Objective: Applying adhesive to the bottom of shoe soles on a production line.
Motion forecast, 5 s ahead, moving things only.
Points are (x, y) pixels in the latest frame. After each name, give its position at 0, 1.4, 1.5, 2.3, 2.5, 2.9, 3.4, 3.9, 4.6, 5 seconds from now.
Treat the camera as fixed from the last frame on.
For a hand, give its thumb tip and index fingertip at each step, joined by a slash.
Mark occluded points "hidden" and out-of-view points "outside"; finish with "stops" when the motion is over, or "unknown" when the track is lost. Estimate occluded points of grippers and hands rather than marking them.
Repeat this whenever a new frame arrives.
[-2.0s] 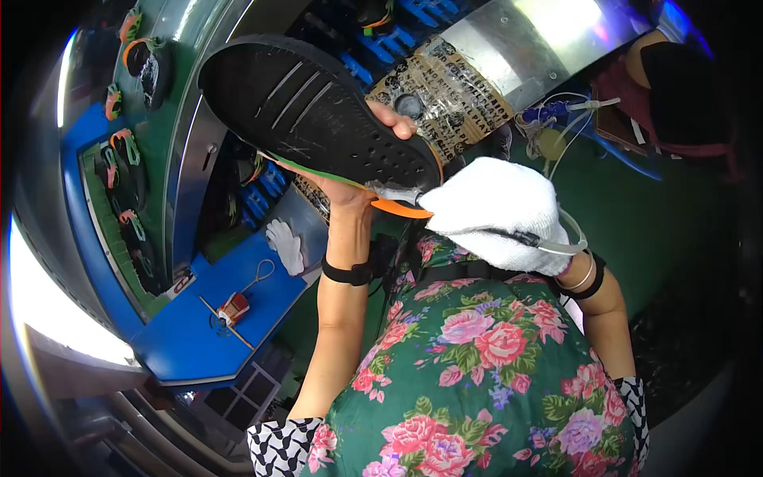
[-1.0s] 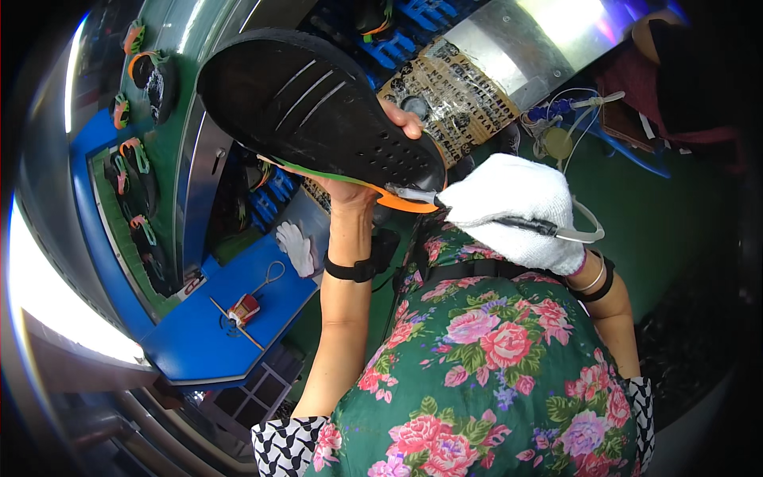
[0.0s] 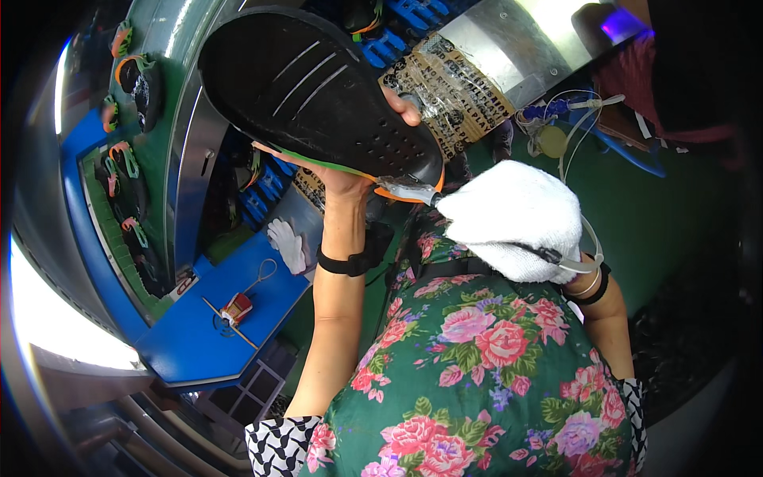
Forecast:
black sole with orange and green trim: (322, 105) (329, 103) (329, 101) (460, 102) (457, 119) (457, 146) (454, 144) (444, 122) (421, 107) (401, 114)
glue brush with feed tube: (471, 217) (476, 200) (477, 200) (468, 205) (462, 227) (462, 212) (466, 224) (500, 125) (490, 146) (462, 159)
left hand: (252, 159)/(383, 101) (258, 138)/(390, 102) (256, 138)/(390, 102) (390, 59)/(451, 82) (414, 64)/(455, 94) (448, 84)/(473, 129) (427, 88)/(468, 128) (415, 112)/(450, 104) (375, 130)/(424, 101) (361, 125)/(428, 95)
right hand: (469, 239)/(452, 236) (477, 216)/(471, 210) (474, 216)/(464, 209) (466, 227)/(449, 229) (470, 241)/(452, 237) (463, 228)/(452, 225) (468, 226)/(459, 218) (483, 137)/(467, 120) (482, 152)/(478, 130) unknown

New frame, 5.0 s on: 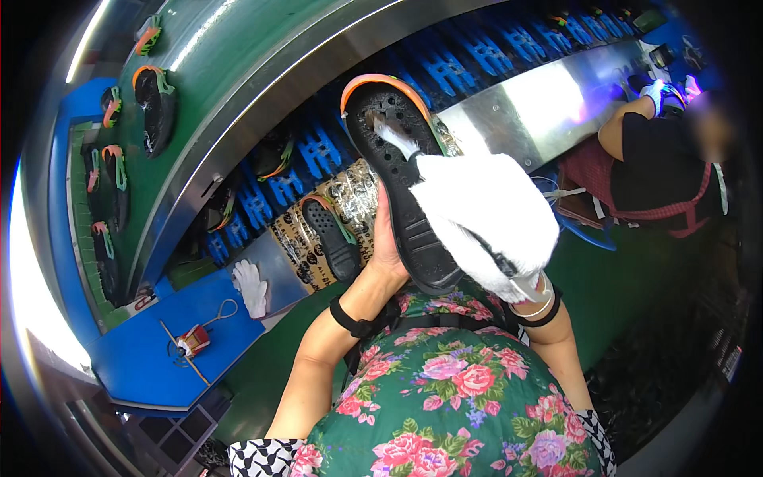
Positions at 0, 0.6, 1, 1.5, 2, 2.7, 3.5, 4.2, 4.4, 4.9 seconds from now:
black sole with orange and green trim: (403, 179) (400, 171) (380, 165) (357, 161) (360, 172) (372, 167) (426, 178) (394, 165) (402, 200) (357, 175)
glue brush with feed tube: (459, 220) (427, 230) (429, 228) (419, 250) (433, 263) (437, 274) (434, 286) (449, 216) (468, 152) (489, 232)
left hand: (367, 182)/(428, 166) (375, 183)/(433, 169) (331, 174)/(410, 134) (314, 167)/(389, 124) (310, 161)/(376, 121) (303, 153)/(405, 133) (382, 160)/(411, 164) (361, 157)/(404, 158) (374, 177)/(424, 184) (322, 172)/(376, 159)

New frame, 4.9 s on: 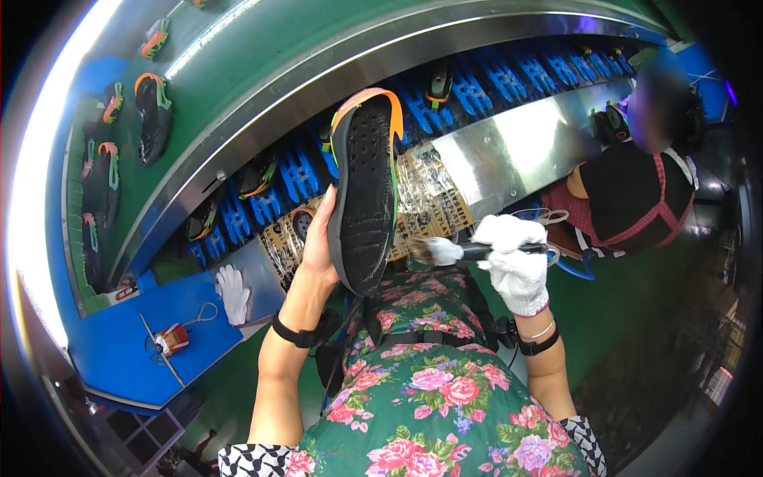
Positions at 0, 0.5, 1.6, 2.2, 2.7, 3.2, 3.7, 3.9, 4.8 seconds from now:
black sole with orange and green trim: (364, 191) (346, 191) (276, 226) (269, 31) outside stops
glue brush with feed tube: (477, 252) (493, 256) (484, 244) (468, 236) (472, 228) (470, 235) (469, 239) stops
left hand: (323, 185)/(375, 179) (320, 204)/(352, 182) (235, 217)/(299, 205) (225, 63)/(289, 38) (195, 57)/(219, 60) (199, 42)/(208, 12) (190, 46)/(203, 10) (188, 45)/(201, 13) (181, 53)/(202, 29)
right hand: (488, 265)/(495, 257) (503, 261)/(509, 250) (494, 249)/(502, 235) (478, 241)/(478, 228) (481, 234)/(482, 223) (482, 242)/(484, 231) (479, 246)/(480, 235) stops

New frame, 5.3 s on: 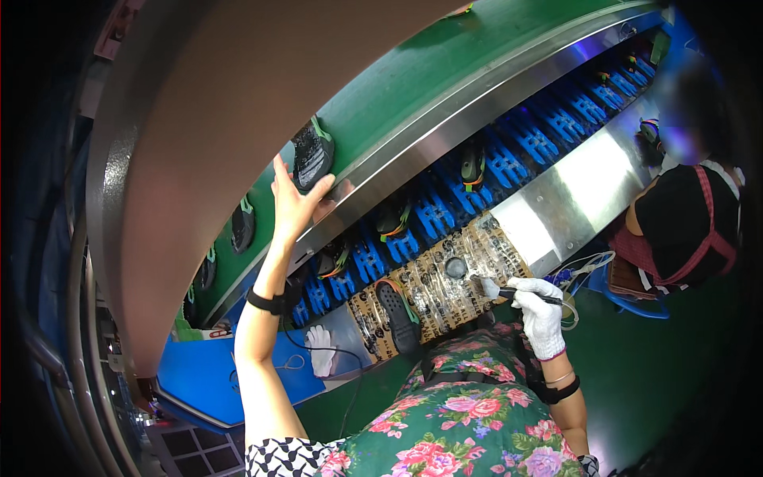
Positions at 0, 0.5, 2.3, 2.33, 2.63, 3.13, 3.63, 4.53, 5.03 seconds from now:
black sole with orange and green trim: (312, 155) (314, 130) hidden hidden (284, 131) stops
glue brush with feed tube: (513, 292) (524, 290) (516, 288) (514, 290) (509, 298) (474, 314) (450, 300) (451, 291) (400, 337)
black sole with orange and green trim: hidden hidden (312, 144) (306, 157) (350, 279) (435, 296) (434, 288) (440, 278) (429, 308)
left hand: (329, 178)/(272, 146) (337, 153)/(301, 117) (304, 178)/(305, 143) (306, 200)/(303, 159) (358, 297)/(366, 261) (382, 290)/(446, 273) (384, 286)/(433, 256) (397, 283)/(453, 254) (407, 287)/(455, 253)
right hand: (522, 296)/(521, 286) (531, 294)/(531, 283) (512, 291)/(508, 280) (513, 292)/(508, 281) (516, 303)/(508, 290) (477, 328)/(481, 318) (460, 323)/(455, 311) (466, 300)/(466, 281) (406, 351)/(397, 326)

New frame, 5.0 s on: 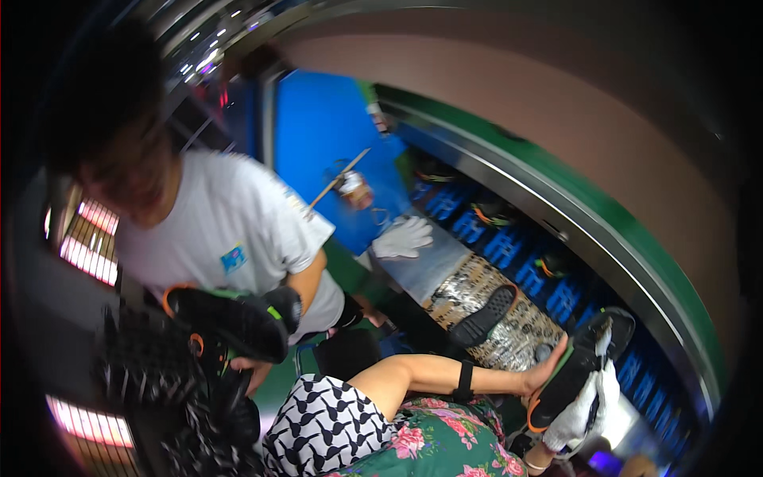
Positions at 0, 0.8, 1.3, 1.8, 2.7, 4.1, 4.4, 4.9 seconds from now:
glue brush with feed tube: (593, 382) (559, 357) (539, 330) (539, 334) (578, 372) (570, 361) (550, 339) (524, 324)
black sole with orange and green trim: (577, 372) (542, 372) (526, 352) (527, 357) (554, 392) (550, 380) (535, 361) (512, 348)
black sole with orange and green trim: (227, 320) (227, 320) (227, 320) (227, 331) (452, 389) (452, 289) (442, 291) (442, 291)
left hand: (565, 336)/(591, 359) (509, 352)/(542, 342) (287, 375)/(309, 367) (272, 384)/(265, 371) (446, 319)/(453, 318) (448, 286)/(442, 262) (417, 318)/(414, 296) (262, 326)/(271, 284)
right hand: (583, 391)/(600, 375) (576, 355)/(560, 334) (555, 336)/(542, 317) (553, 339)/(546, 323) (585, 377)/(577, 362) (577, 364)/(568, 351) (559, 342)/(548, 332) (539, 331)/(533, 319)

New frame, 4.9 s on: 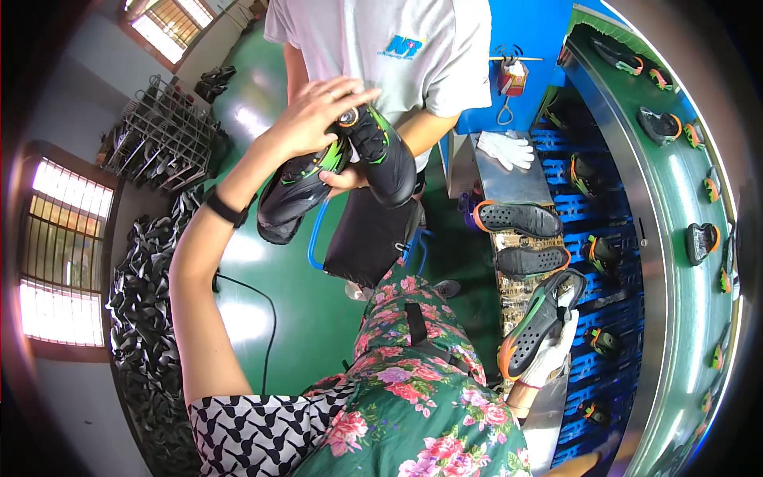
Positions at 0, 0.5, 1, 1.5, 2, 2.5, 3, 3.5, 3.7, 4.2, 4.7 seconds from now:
glue brush with feed tube: (565, 312) (564, 330) (568, 327) (560, 388) (517, 434) (477, 443) (478, 457) (479, 455) (479, 454) (472, 461) (475, 461)
black sole with orange and green trim: (540, 324) (540, 340) (543, 336) (538, 380) (509, 413) (475, 419) (480, 435) stops
black and green shoe with orange dial: (379, 153) (367, 150) (420, 166) (543, 251) (560, 319) (548, 354) (551, 382) (545, 390) (541, 398) (545, 404) (547, 396)
left hand: (341, 132)/(386, 93) (353, 128)/(373, 123) (364, 141)/(401, 117) (493, 248)/(518, 224) (543, 315)/(541, 309) (544, 354)/(544, 342) (549, 388)/(559, 368) (537, 400)/(562, 389) (521, 392)/(541, 408) (550, 408)/(549, 408) (556, 416)/(552, 406)
right hand: (572, 330)/(573, 315) (574, 341)/(572, 326) (576, 342)/(574, 326) (559, 399)/(564, 381) (511, 440)/(520, 436) (468, 447)/(477, 445) (470, 460)/(480, 460) (473, 454)/(481, 457) (473, 455)/(482, 457) (466, 461)/(475, 463) (469, 463)/(478, 463)

